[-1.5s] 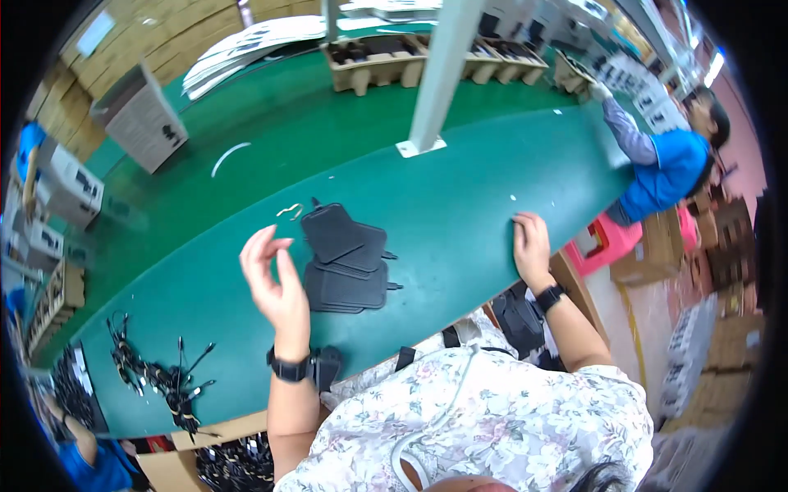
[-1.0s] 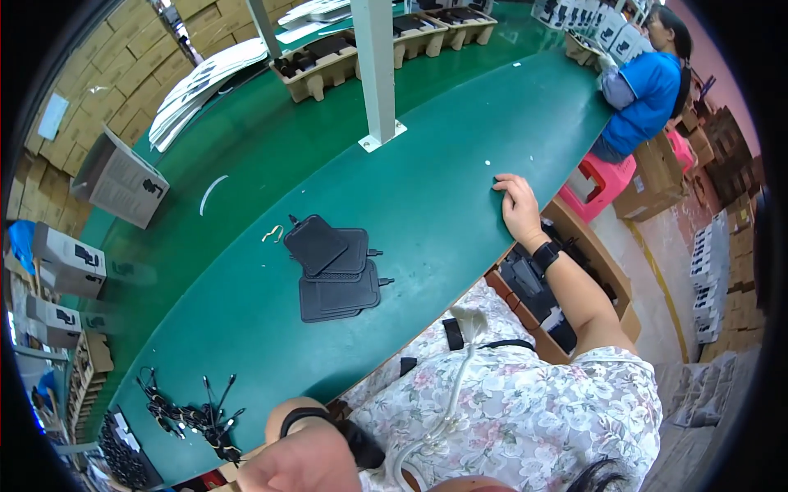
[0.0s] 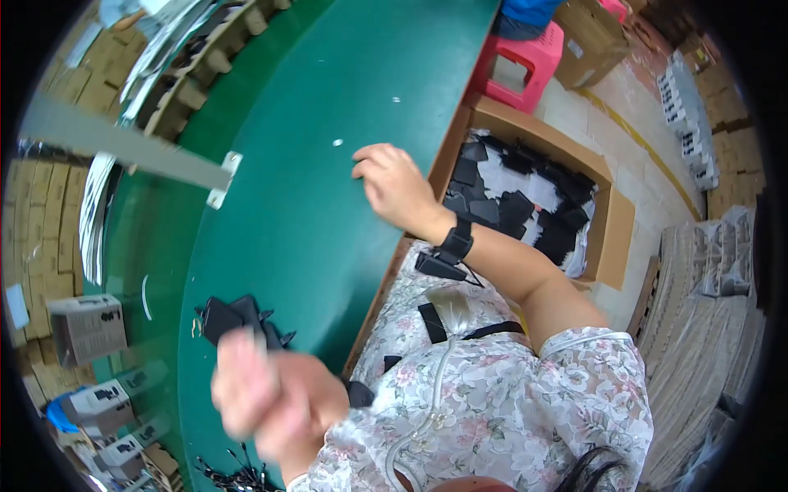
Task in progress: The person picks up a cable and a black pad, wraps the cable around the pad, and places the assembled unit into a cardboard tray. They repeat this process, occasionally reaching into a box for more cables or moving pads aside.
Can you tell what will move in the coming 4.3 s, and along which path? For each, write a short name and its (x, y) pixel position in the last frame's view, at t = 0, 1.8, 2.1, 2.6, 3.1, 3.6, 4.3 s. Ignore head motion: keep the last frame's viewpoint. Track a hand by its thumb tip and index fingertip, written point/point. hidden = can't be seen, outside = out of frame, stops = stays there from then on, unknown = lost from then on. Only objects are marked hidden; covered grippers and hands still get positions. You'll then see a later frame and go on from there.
stack of black mesh pads: hidden (518, 243) (508, 191) (495, 64) (248, 210) (246, 159) (247, 147)
left hand: (298, 376)/(295, 399) (461, 92)/(462, 60) (472, 83)/(462, 50) (432, 171)/(421, 140) (275, 339)/(238, 329) (268, 379)/(235, 396) (387, 451)/(364, 476)
right hand: (372, 179)/(363, 175) (518, 251)/(523, 230) (508, 190)/(516, 180) (498, 71)/(519, 30) (274, 200)/(231, 190) (245, 162)/(216, 135) (237, 152)/(219, 124)

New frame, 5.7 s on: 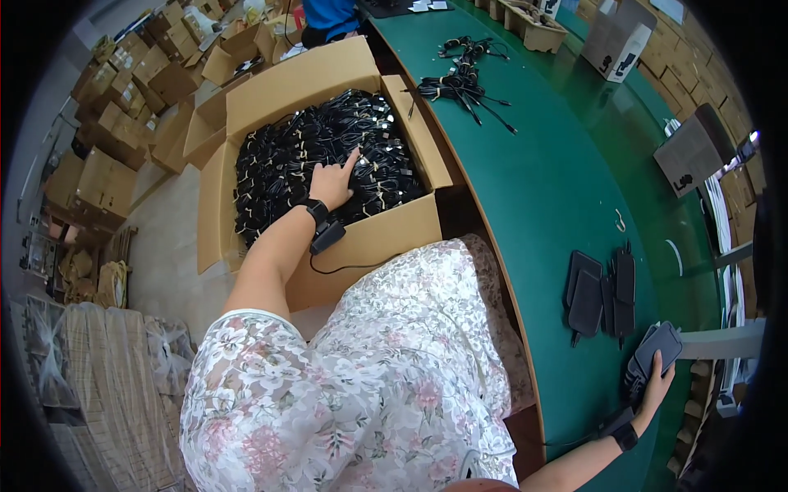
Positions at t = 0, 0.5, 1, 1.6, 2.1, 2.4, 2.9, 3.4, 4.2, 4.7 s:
stack of black mesh pads: (653, 357) (632, 348) (636, 358) (635, 366) stops
bunch of coiled black cables: (341, 150) (317, 145) (258, 47) outside (552, 153) (535, 148) stops
left hand: (346, 192)/(354, 160) (284, 153)/(285, 119) (225, 38)/(224, 11) outside (550, 137)/(552, 116) (521, 72)/(521, 47) (482, 88)/(488, 87) (501, 85)/(506, 73) outside (551, 474)/outside
right hand: (661, 353)/(670, 352) (666, 335)/(679, 329) (648, 329)/(658, 315) (645, 336)/(659, 321) (645, 357)/(658, 338) (575, 417)/(581, 411) (549, 428)/(554, 417) (551, 416)/(554, 409) (559, 469)/(572, 457) (568, 466)/(576, 462)

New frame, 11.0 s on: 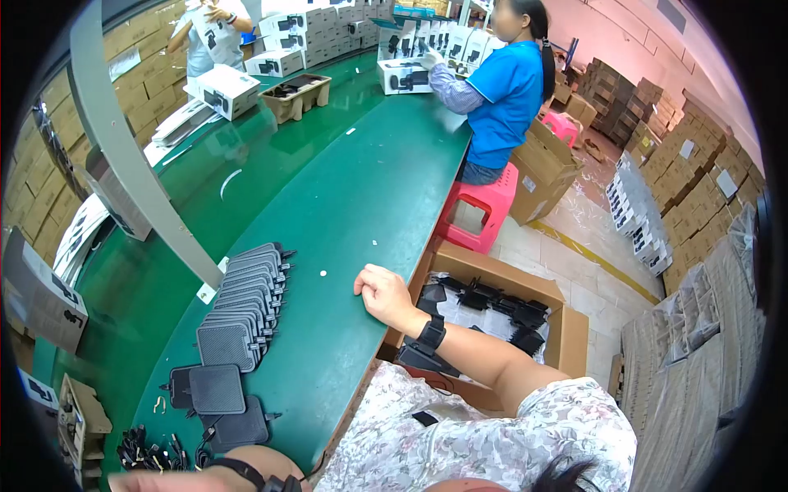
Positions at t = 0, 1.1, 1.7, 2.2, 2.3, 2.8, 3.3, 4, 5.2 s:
right hand: (369, 285)/(363, 290) (379, 277)/(373, 284) (378, 280)/(370, 286) (390, 266)/(383, 274) (383, 265)/(377, 274) (379, 270)/(373, 277) (367, 273)/(362, 280) (359, 287)/(357, 292) (372, 285)/(364, 291)

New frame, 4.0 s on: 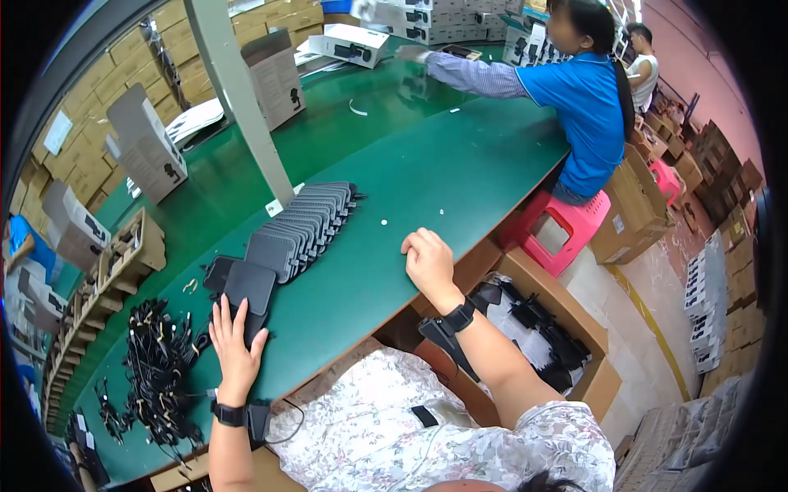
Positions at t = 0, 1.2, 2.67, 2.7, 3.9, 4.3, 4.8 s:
black mesh pad: (249, 288) (249, 288) (249, 288) (249, 288) (240, 283) (205, 259) (170, 161)
left hand: (262, 335)/(243, 304) (272, 337)/(252, 304) (220, 258)/(216, 246) (217, 255)/(210, 243) (245, 293)/(228, 280) (214, 280)/(219, 278) (247, 285)/(240, 293)
right hand: (414, 248)/(410, 251) (427, 251)/(417, 253) (252, 365)/(254, 343) (251, 369)/(253, 346) (257, 280)/(237, 253) (213, 237)/(213, 227) (158, 145)/(163, 131)

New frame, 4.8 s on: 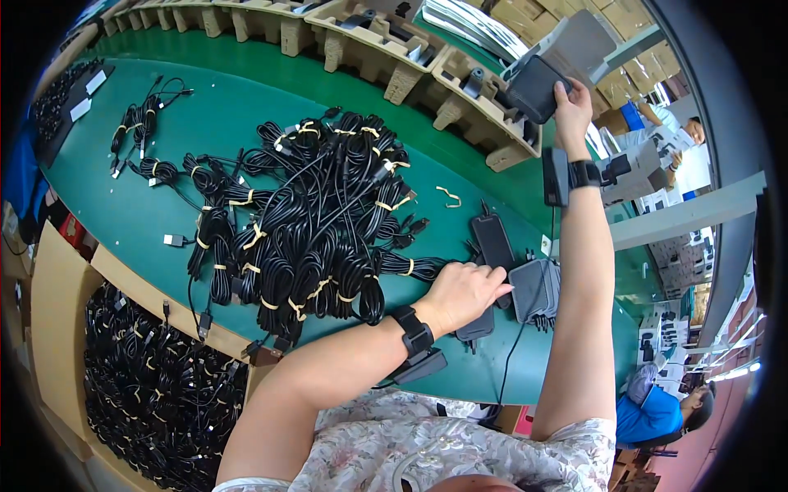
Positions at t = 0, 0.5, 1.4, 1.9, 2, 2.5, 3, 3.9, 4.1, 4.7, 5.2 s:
black mesh pad: (537, 89) (511, 101) (553, 143) (553, 143) (553, 143) (553, 143) (553, 143) (553, 143) (553, 143) (553, 143) hidden
coiled black USB cable: hidden hidden (465, 135) (549, 169) (554, 184) (500, 243) (530, 179) (511, 85) (513, 94) (522, 112) (530, 130)
left hand: (507, 289)/(491, 282) (504, 281)/(489, 276) (511, 268)/(510, 256) (504, 265)/(505, 217) (512, 246)/(511, 199) (509, 234)/(512, 260) (481, 221)/(464, 207) (477, 253)/(475, 226) (475, 252)/(476, 229) (469, 254)/(472, 243) (469, 251)/(472, 243)
right hand: (559, 77)/(567, 73) (518, 95)/(526, 85) (464, 158)/(466, 139) (555, 190)/(553, 178) (561, 201)/(576, 183) (501, 248)/(506, 213) (541, 183)/(536, 168) (511, 82)/(518, 83) (508, 89)/(520, 90) (513, 97)/(514, 102) (542, 125)/(549, 117)

